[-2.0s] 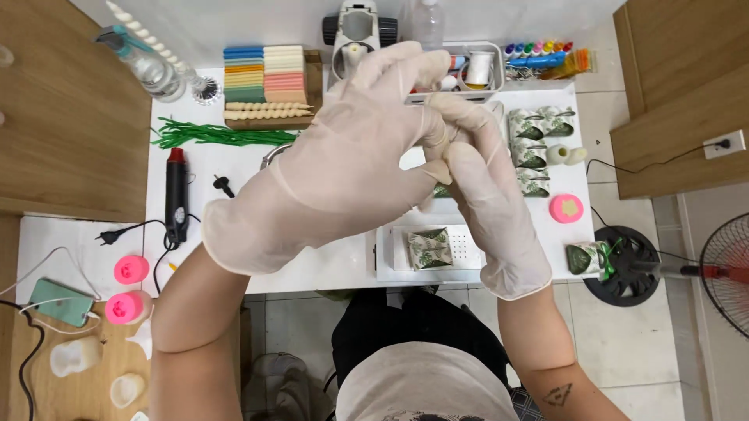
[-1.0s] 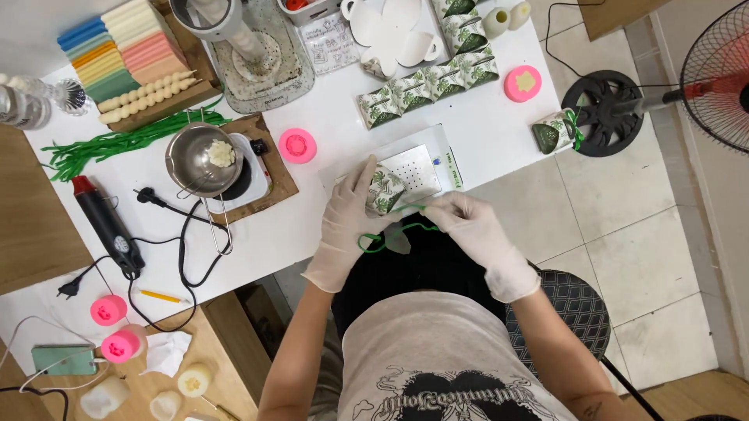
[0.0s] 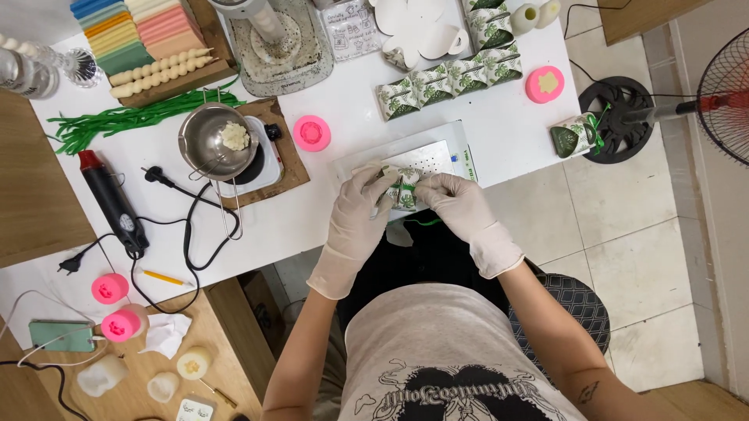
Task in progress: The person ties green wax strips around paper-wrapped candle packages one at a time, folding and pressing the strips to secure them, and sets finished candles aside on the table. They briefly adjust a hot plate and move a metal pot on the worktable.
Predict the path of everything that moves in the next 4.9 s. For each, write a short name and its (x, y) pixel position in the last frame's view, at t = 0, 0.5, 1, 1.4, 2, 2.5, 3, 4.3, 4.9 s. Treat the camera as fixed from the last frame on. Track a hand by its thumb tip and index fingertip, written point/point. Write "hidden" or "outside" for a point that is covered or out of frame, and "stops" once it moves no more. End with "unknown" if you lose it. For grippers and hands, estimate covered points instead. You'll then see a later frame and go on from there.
green ribbon strip: (407, 189) (407, 194) (403, 192) (418, 191) (444, 182) (444, 193) (451, 188) (449, 198) (457, 240)
left hand: (388, 200)/(394, 174) (378, 194)/(374, 188) (307, 161)/(321, 163) (365, 154)/(369, 132) (407, 182)/(421, 175) (446, 213)/(442, 181) (449, 217)/(447, 204) (440, 198)/(443, 207) (412, 249)/(431, 238)
right hand: (421, 192)/(419, 191) (423, 197)/(422, 186) (474, 205)/(468, 196) (501, 195)/(490, 178) (493, 191)/(479, 180) (455, 206)/(455, 191) (460, 193)/(455, 158) (464, 240)/(467, 229) (425, 191)/(408, 174)

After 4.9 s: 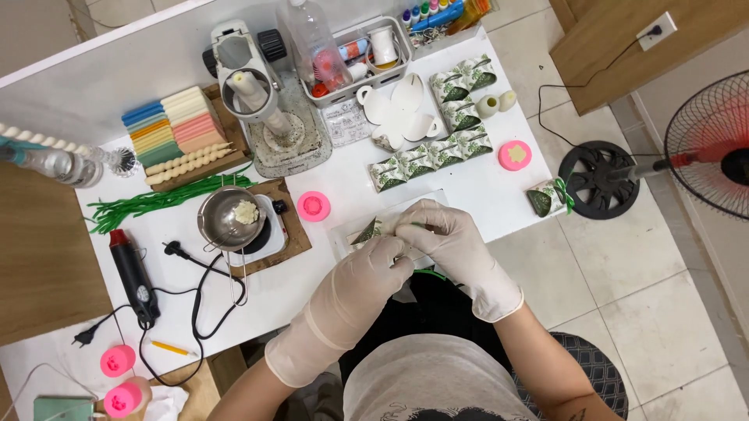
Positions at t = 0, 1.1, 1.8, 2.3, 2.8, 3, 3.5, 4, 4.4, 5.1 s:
green ribbon strip: (427, 270) (381, 231) (379, 232) (383, 233) (392, 230) (391, 230) (392, 228) (388, 232) (392, 232) (401, 244)
left hand: (392, 283)/(407, 272) (302, 277)/(304, 268) (328, 263)/(318, 247) (366, 251)/(356, 240) (368, 253)/(371, 262) (369, 249)/(371, 251) (380, 227)/(382, 217) (383, 224)/(384, 217) (384, 224)/(392, 216) (405, 237)/(405, 229)
right hand: (403, 235)/(388, 222) (462, 164)/(464, 171) (444, 199)/(457, 171) (409, 231)/(395, 213) (418, 232)/(420, 220) (417, 231)/(417, 228) (411, 221)/(405, 215) (400, 217)/(394, 212) (403, 214)/(399, 208) (401, 233)/(392, 222)

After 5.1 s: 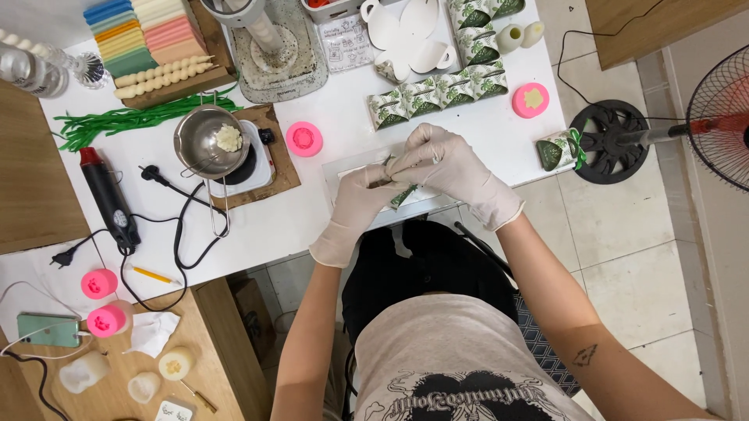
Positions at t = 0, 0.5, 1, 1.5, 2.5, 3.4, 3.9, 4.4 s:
green ribbon strip: (400, 194) (398, 196) (385, 174) (391, 167) (386, 165) (385, 179) (388, 182) (410, 177)
leaf-print paper package: (400, 191) (400, 191) (400, 191) (400, 191) (400, 191) (400, 191) (400, 191) (423, 179)
left hand: (405, 187)/(405, 178) (397, 202)/(403, 190) (386, 176)/(380, 168) (383, 177)/(387, 170) (383, 173)/(370, 155) (353, 185)/(353, 176) (321, 189)/(313, 161) (341, 186)/(336, 161)
right hand: (401, 182)/(393, 169) (401, 180)/(397, 175) (395, 166)/(397, 164) (408, 185)/(409, 173) (397, 180)/(389, 159) (426, 179)/(426, 175) (439, 165)/(435, 146) (411, 190)/(420, 161)

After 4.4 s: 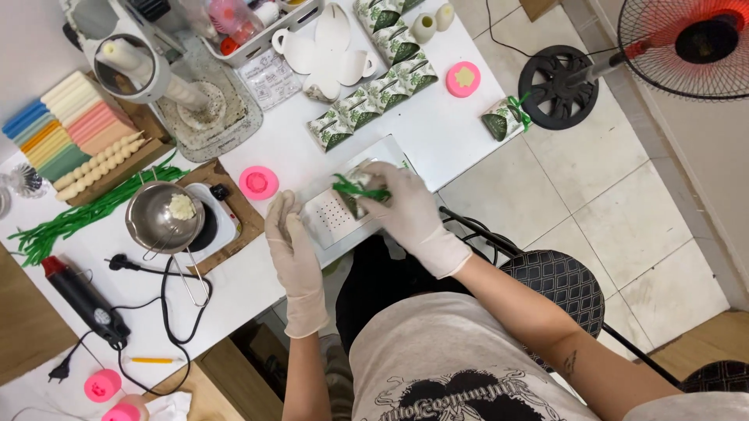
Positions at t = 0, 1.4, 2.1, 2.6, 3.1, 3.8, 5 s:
green ribbon strip: (357, 191) (479, 133) (489, 137) stops
leaf-print paper package: (364, 192) (475, 140) (482, 144) stops
leaf-print paper package: (330, 129) (330, 129) (330, 129) (330, 126) (336, 194) (363, 200) (363, 200)
small steel pot with wax: (165, 218) (165, 218) (165, 218) (165, 218) (165, 218) (165, 218) (163, 199)
left hand: (292, 219)/(281, 196) (322, 211)/(312, 189) (304, 225)/(290, 206) (283, 245)/(273, 230) (301, 225)/(289, 212) (250, 249)/(246, 235) (110, 223)/(127, 219)
right hand: (362, 203)/(362, 172) (476, 138)/(491, 120) (381, 122)/(370, 98) (333, 124)/(331, 120) (339, 189)/(327, 182) (344, 220)/(325, 193) (175, 276)/(186, 266)

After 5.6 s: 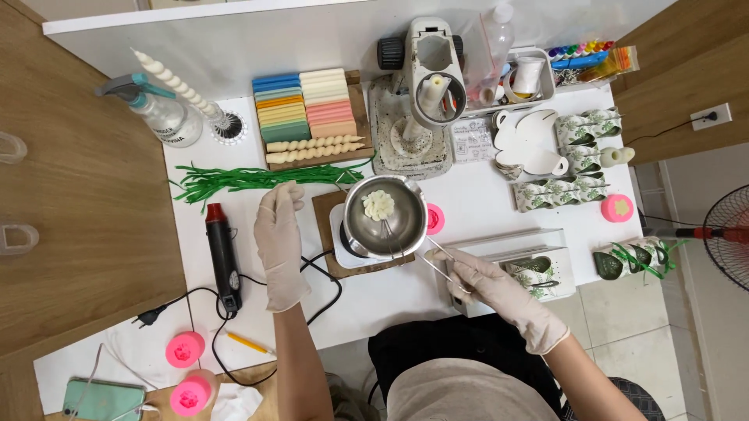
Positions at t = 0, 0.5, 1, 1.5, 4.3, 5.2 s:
small steel pot with wax: (385, 218) (376, 256) (372, 254) (391, 272) hidden (456, 99)
black power cord with plug: (277, 239) (277, 239) (277, 239) (277, 239) (272, 227) (441, 202)
thick white wax candle: (425, 105) (427, 116) (427, 150) (424, 171) (404, 144) (404, 144)
left hand: (283, 193)/(292, 185) (422, 142)/(403, 107) (432, 154)/(429, 151) (432, 149)/(427, 142) (318, 250)/(304, 251) (471, 273)/(461, 267)
right hand: (458, 265)/(433, 259) (436, 299)/(414, 291) (431, 296)/(409, 288) (463, 308)/(439, 303) unknown

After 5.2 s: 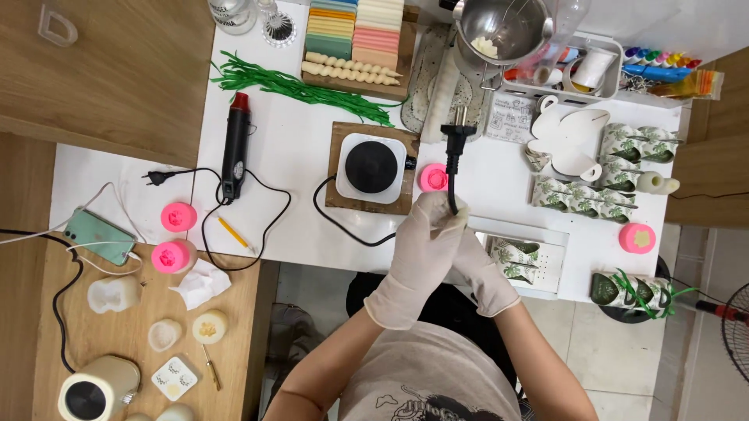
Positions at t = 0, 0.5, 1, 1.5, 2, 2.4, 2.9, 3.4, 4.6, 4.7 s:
black power cord with plug: (458, 132) (334, 114) (326, 89) (300, 93) (307, 98) (309, 94) (363, 64) (339, 68) (344, 65) (322, 80)
left hand: (462, 214)/(455, 206) (407, 153)/(401, 148) (388, 152)/(381, 142) (371, 160)/(361, 147) (380, 166)/(370, 153) (384, 162)/(374, 148) (436, 122)/(428, 111) (398, 103)/(390, 95) (383, 102)/(377, 92) (367, 104)/(360, 94)
right hand: (425, 238)/(427, 230) (402, 217)/(398, 217) (425, 178)/(424, 175) (418, 172)/(419, 166) (417, 173)/(420, 158) (420, 175)/(419, 154) (424, 184)/(414, 170) (425, 193)/(427, 191) (416, 192)/(420, 179) (415, 192)/(420, 179)

